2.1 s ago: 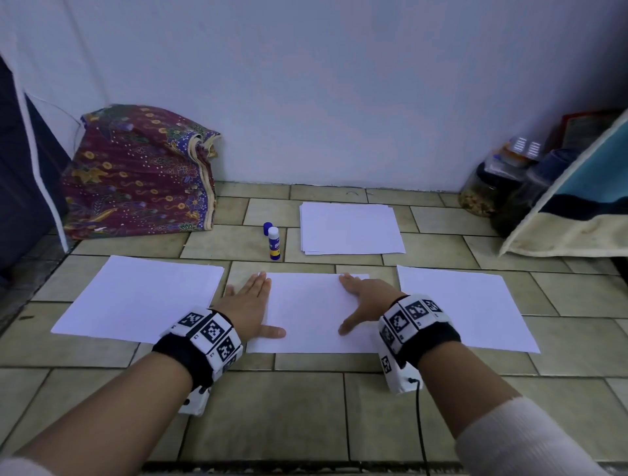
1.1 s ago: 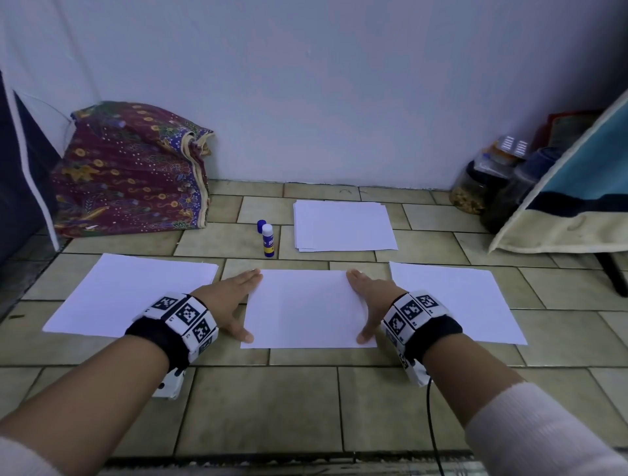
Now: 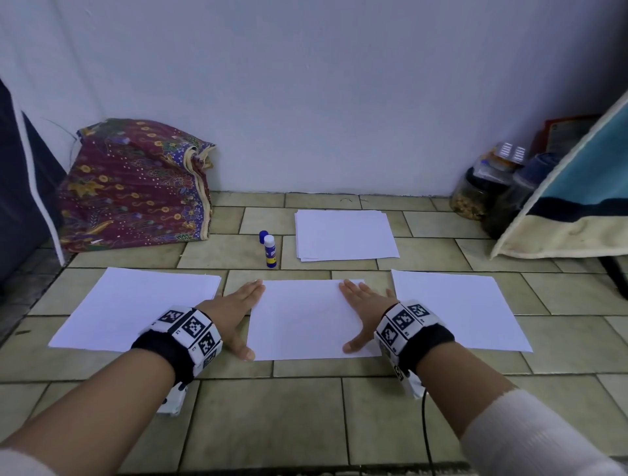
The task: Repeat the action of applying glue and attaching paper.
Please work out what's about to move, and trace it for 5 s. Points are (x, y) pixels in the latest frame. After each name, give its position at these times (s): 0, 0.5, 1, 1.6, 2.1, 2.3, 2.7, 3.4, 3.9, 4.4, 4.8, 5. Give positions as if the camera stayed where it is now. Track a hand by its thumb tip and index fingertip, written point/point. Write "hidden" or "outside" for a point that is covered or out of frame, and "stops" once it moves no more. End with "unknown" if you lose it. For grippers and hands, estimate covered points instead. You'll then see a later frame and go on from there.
white paper sheet: (309, 319) (311, 318) (311, 317) (363, 239) (344, 228) (342, 233) stops
left hand: (251, 358)/(263, 283) (250, 362)/(260, 284) (252, 362)/(259, 283) (289, 348)/(258, 284) (277, 350)/(260, 284) (275, 352)/(262, 284) (275, 353)/(262, 285) (275, 352)/(260, 285) (277, 351)/(260, 284) (228, 325)/(214, 263) (195, 328)/(175, 280) (192, 317)/(169, 274)
right hand: (343, 352)/(344, 281) (342, 348)/(352, 269) (344, 328)/(337, 305) (400, 255)/(390, 238) (373, 235)/(366, 224) (374, 241)/(364, 231) (373, 244)/(363, 234) (362, 277)/(387, 251) (367, 364)/(390, 282) stops

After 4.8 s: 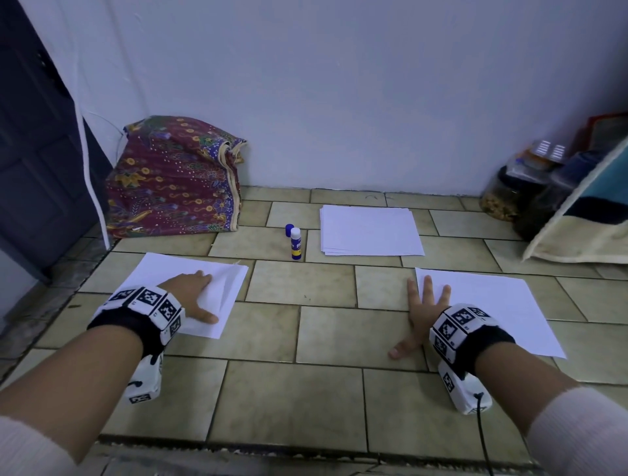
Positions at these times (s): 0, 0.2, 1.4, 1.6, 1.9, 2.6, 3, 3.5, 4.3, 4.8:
white paper sheet: (174, 293) (175, 294) (299, 305) (305, 310) (308, 312) (308, 310) (313, 309) (317, 317) stops
glue stick: (295, 243) (295, 243) (295, 243) (295, 243) (295, 243) (298, 245) (356, 245) (359, 254) (356, 262) (369, 283)
left hand: (223, 312)/(206, 266) (221, 301)/(201, 261) (356, 315)/(337, 324) (325, 326)/(329, 319) (298, 328)/(329, 293) (302, 333)/(322, 293) (316, 333)/(321, 289) (336, 314)/(336, 274) (334, 316)/(334, 276) (333, 316)/(348, 279)
right hand: (386, 357)/(414, 280) (386, 357)/(414, 280) (386, 355)/(414, 279) (387, 343)/(412, 278) (378, 317)/(409, 266) (295, 245)/(302, 244) (349, 251)/(351, 241) (359, 252)/(356, 244) (356, 264)/(353, 256) (366, 286)/(363, 276)

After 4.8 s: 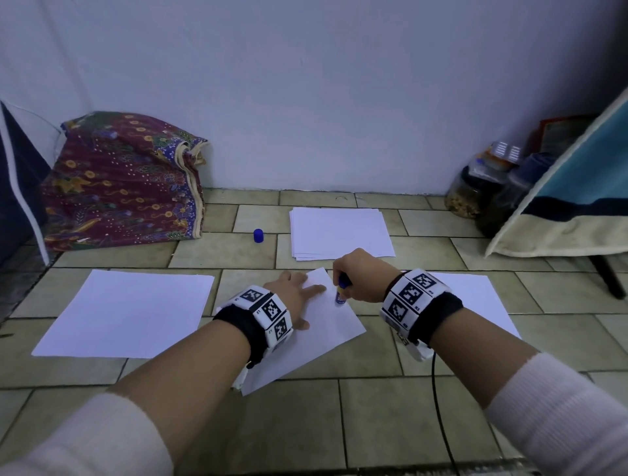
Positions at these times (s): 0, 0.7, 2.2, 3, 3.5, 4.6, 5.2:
glue stick: (342, 290) (366, 298) (310, 266) (354, 314) (377, 330) (329, 263) (310, 264)
left hand: (307, 325)/(321, 284) (308, 324)/(316, 283) (305, 330)/(289, 272) (307, 329)/(290, 271) (304, 330)/(283, 275) (302, 339)/(301, 289) (297, 342)/(296, 284)
right hand: (340, 293)/(336, 282) (361, 304)/(358, 291) (308, 269)/(308, 261) (350, 319)/(346, 308) (371, 338)/(366, 323) (331, 259)/(329, 252) (312, 267)/(309, 258)

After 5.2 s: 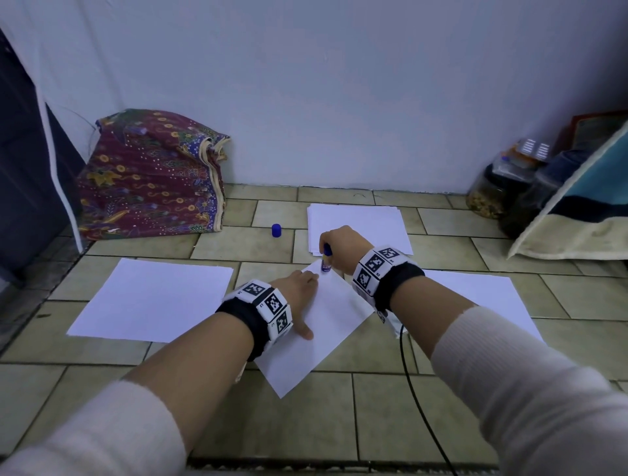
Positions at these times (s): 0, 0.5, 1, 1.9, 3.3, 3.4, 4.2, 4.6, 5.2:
white paper sheet: (300, 323) (300, 323) (302, 329) (326, 329) (326, 327) (327, 327) (333, 316) (333, 306) (334, 307)
glue stick: (327, 259) (349, 280) (374, 283) (319, 257) (394, 320) (404, 320) (311, 249) (290, 244) (286, 244)
left hand: (312, 335)/(312, 278) (314, 336)/(315, 276) (314, 337)/(330, 286) (310, 335)/(305, 279) (313, 308)/(305, 279) (298, 296)/(304, 278) (293, 319)/(284, 280) (296, 308)/(286, 277) (289, 316)/(282, 273)
right hand: (329, 262)/(325, 253) (350, 277)/(344, 272) (371, 284)/(367, 276) (319, 259)/(317, 251) (394, 323)/(386, 311) (401, 324)/(395, 312) (306, 257)/(310, 244) (290, 248)/(292, 235) (298, 249)/(302, 229)

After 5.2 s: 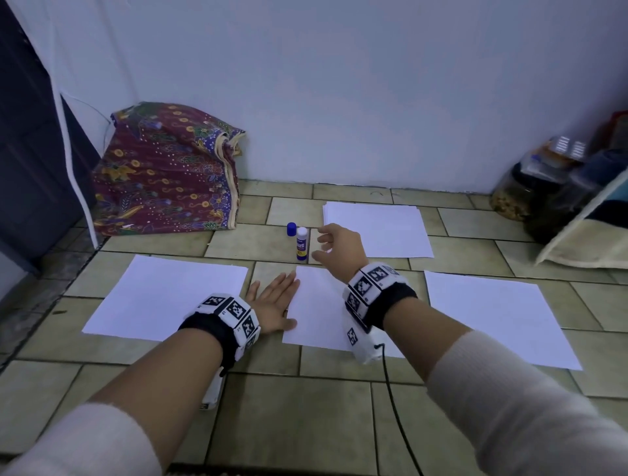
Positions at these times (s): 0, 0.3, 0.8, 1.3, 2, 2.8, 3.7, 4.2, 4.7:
white paper sheet: (500, 316) (500, 316) (503, 317) (440, 263) (362, 305) (363, 308) (361, 308) (363, 313) (363, 313)
left hand: (305, 321)/(297, 274) (300, 323)/(293, 274) (309, 323)/(298, 278) (311, 342)/(302, 282) (312, 339)/(301, 282) (311, 339)/(300, 282) (312, 341)/(300, 283) (297, 370)/(293, 274) (305, 328)/(297, 277)
right hand: (315, 250)/(319, 229) (402, 286)/(421, 249) (443, 333)/(466, 289) (433, 279)/(434, 260) (340, 293)/(345, 283) (337, 299)/(343, 286) (326, 308)/(347, 278) (319, 318)/(336, 296) (316, 333)/(337, 293)

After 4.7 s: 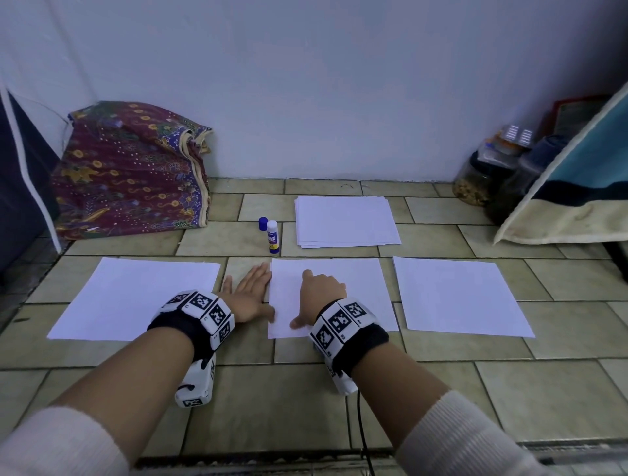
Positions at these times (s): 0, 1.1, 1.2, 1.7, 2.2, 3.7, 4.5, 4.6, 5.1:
left hand: (279, 318)/(270, 270) (273, 308)/(269, 268) (274, 309)/(269, 268) (269, 300)/(271, 265) (275, 342)/(273, 273) (273, 311)/(270, 265) stops
right hand: (290, 322)/(309, 283) (298, 316)/(300, 281) (298, 316)/(300, 283) (299, 315)/(303, 289) (288, 321)/(303, 289) (306, 302)/(309, 297) (300, 311)/(307, 295) stops

